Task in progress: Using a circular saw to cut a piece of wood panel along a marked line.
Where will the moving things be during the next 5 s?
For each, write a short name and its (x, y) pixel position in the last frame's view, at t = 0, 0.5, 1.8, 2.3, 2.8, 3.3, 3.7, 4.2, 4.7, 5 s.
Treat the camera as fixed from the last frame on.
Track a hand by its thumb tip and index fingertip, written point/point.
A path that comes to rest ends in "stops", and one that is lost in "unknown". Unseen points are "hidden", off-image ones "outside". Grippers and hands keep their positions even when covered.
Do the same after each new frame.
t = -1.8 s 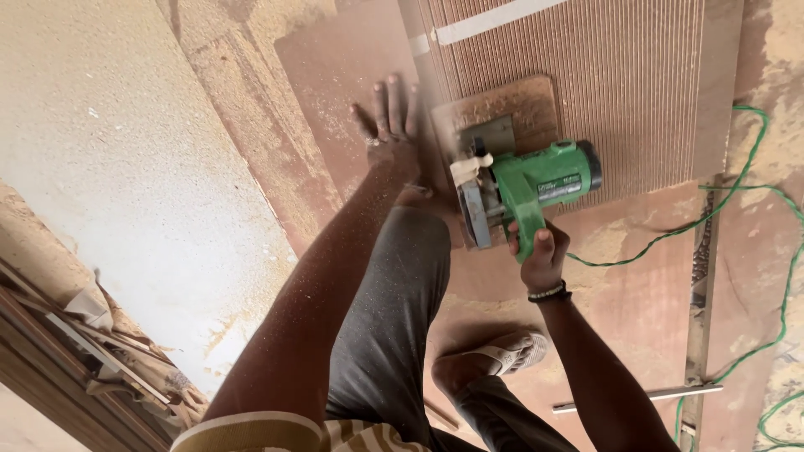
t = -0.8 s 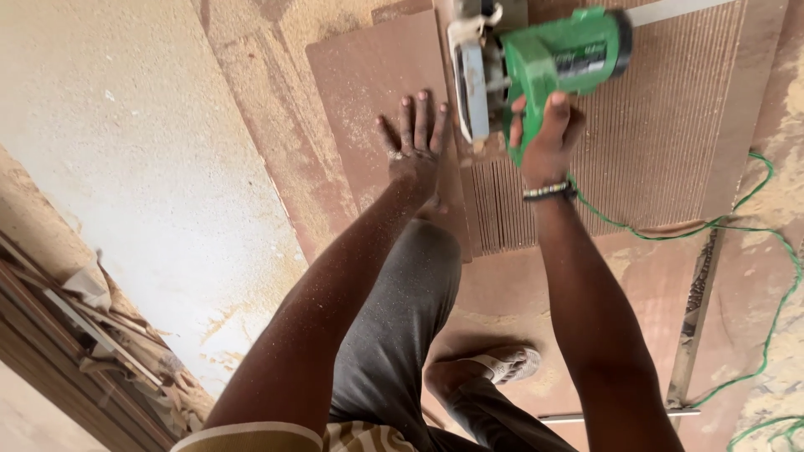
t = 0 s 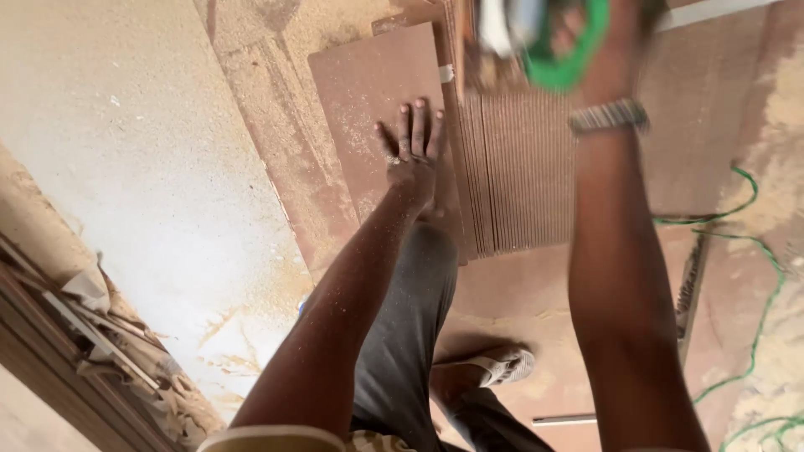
green circular saw: (540, 35) (661, 316) (655, 360) stops
plain rectangular guide board: (387, 148) (387, 153) (395, 171) (399, 170) (400, 169) (405, 169) (410, 170) (410, 171) (403, 163) (404, 162)
left hand: (438, 213)/(438, 114) (451, 220)/(433, 112) (415, 178)/(361, 131) (361, 180)/(363, 175) (358, 182)/(362, 176) (366, 183)/(364, 173) stops
right hand: outside/(592, 5) (700, 368)/(684, 376) (474, 269)/(466, 273) (476, 271)/(468, 274) (478, 273)/(469, 275) (479, 274)/(487, 268) stops

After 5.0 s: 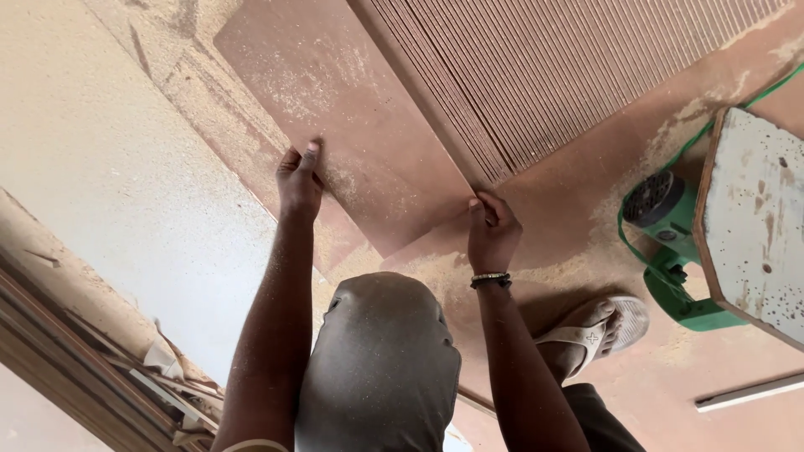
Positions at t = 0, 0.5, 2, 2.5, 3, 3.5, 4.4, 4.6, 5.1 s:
green circular saw: (722, 226) (722, 226) (722, 226) (796, 192) (717, 89) (553, 181) (512, 152) (499, 136) (424, 53)
plain rectangular guide board: (342, 110) (341, 124) (332, 81) (319, 68) (320, 75) (324, 77) (301, 75) (309, 80) (298, 78)
left hand: (314, 146)/(315, 139) (314, 149)/(317, 141) (416, 138)/(362, 44) (412, 139)/(359, 47) (414, 145)/(365, 51) (406, 137)/(366, 42) (402, 141)/(358, 44) (397, 144)/(365, 76) (398, 153)/(367, 63)
right hand: (475, 201)/(479, 192) (477, 203)/(481, 194) (541, 212)/(540, 203) (786, 276)/(766, 256) outside/(767, 156) (626, 259)/(584, 255) (586, 231)/(559, 238) (572, 214)/(546, 222) (518, 132)/(497, 151)

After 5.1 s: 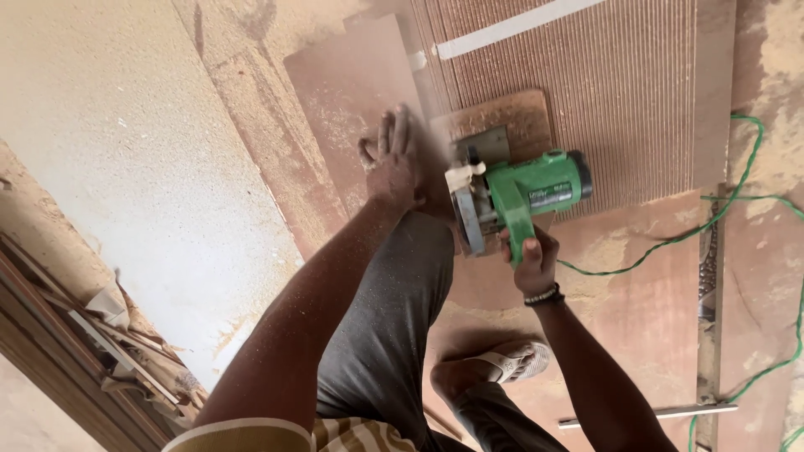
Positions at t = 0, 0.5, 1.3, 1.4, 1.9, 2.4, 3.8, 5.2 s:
green circular saw: (507, 185) (490, 95) outside outside (741, 241) (744, 397) outside outside
plain rectangular guide board: (371, 132) (367, 134) (366, 129) (367, 134) (363, 131) (357, 146) (218, 206) (218, 206)
grooved wood panel with white tape: (565, 100) (565, 100) (565, 100) (565, 100) (565, 100) (565, 100) (556, 132) (492, 169)
left hand: (413, 199)/(413, 120) (417, 201)/(411, 118) (419, 198)/(415, 118) (417, 196)/(415, 119) (420, 197)/(407, 121) (417, 210)/(429, 145) (443, 233)/(404, 218) (417, 210)/(369, 207)
right hand: (534, 238)/(504, 235) (520, 149)/(489, 156) outside outside outside/(799, 237) (711, 430)/(716, 419) (769, 193)/(786, 184) (662, 251)/(672, 243)

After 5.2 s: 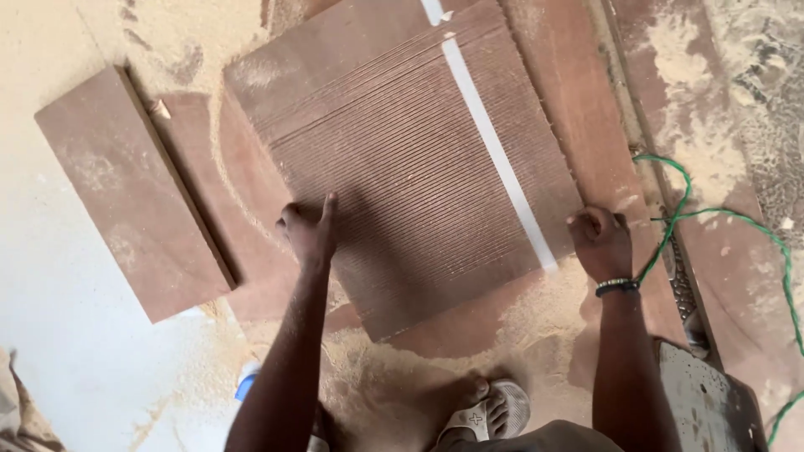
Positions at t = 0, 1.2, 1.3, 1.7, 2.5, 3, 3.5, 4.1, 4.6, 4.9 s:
plain rectangular guide board: (134, 195) (134, 195) (134, 195) (134, 195) (134, 195) (134, 195) (161, 182) (152, 219) (106, 217) (232, 146)
grooved wood panel with white tape: (402, 157) (383, 187) (383, 185) (376, 182) (380, 182) (400, 173) (407, 173) (389, 194) stops
left hand: (333, 197)/(292, 204) (281, 219)/(242, 219) (282, 212)/(232, 211) (475, 265)/(458, 209) (482, 267)/(463, 208) (259, 241)/(208, 220) (172, 261)/(109, 280) (171, 277)/(159, 299) (69, 257)/(98, 250) (207, 192)/(205, 192)
right hand: (570, 220)/(580, 215) (538, 260)/(559, 245) (535, 265)/(557, 249) (548, 265)/(562, 254) (544, 264)/(553, 255) (517, 254)/(531, 233) (414, 265)/(430, 218) (240, 308)/(256, 274) (147, 229)/(180, 224) (328, 253)/(333, 258)

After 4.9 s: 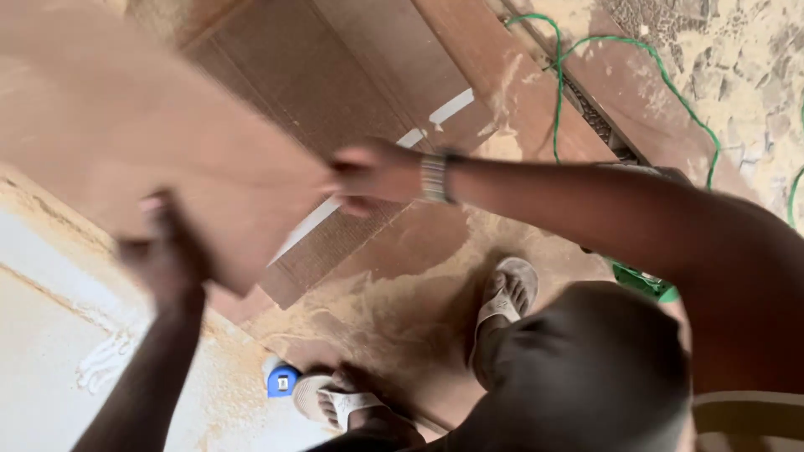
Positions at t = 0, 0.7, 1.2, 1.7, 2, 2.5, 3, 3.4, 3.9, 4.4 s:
plain rectangular guide board: (157, 138) (346, 110) (345, 119) (337, 123) (348, 111) (335, 113) (335, 112) (321, 85) (316, 76) (315, 76)
left hand: (162, 204)/(160, 210) (348, 178)/(340, 190) (328, 190)/(326, 216) (313, 185)/(311, 216) (286, 170)/(283, 197) (271, 143)/(220, 139) (272, 140)/(225, 136) (266, 125)/(227, 123) outside outside
right hand: (316, 191)/(323, 197) (459, 184)/(449, 186) (451, 189)/(445, 190) (446, 191)/(449, 195) (453, 187)/(452, 197) (462, 171)/(455, 180) (456, 175)/(451, 182) (450, 169)/(442, 178) stops

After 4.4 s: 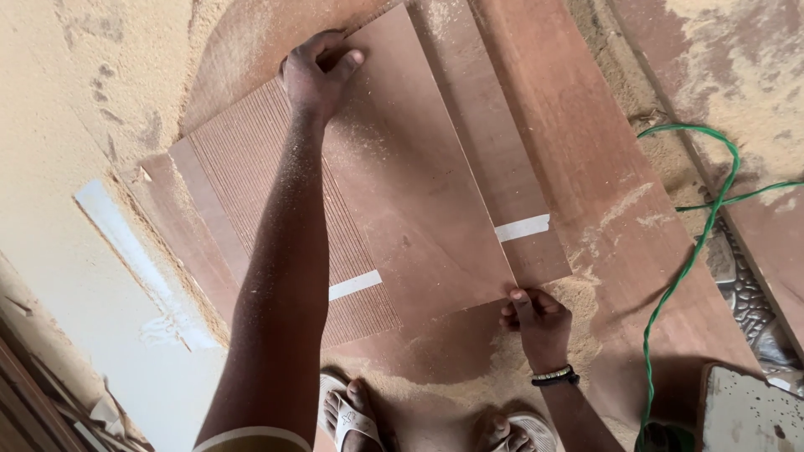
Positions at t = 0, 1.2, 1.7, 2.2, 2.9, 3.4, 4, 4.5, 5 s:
plain rectangular guide board: (412, 169) (409, 190) (418, 190) (418, 179) (393, 162) (396, 163) (405, 165) (403, 177) (381, 185)
right hand: (515, 291)/(509, 290) (533, 277)/(536, 255) (536, 277)/(534, 256) (518, 284)/(525, 263) (439, 74)/(430, 29) (434, 42)/(413, 0) (443, 36)/outside (531, 111)/(529, 111) (526, 297)/(531, 273)

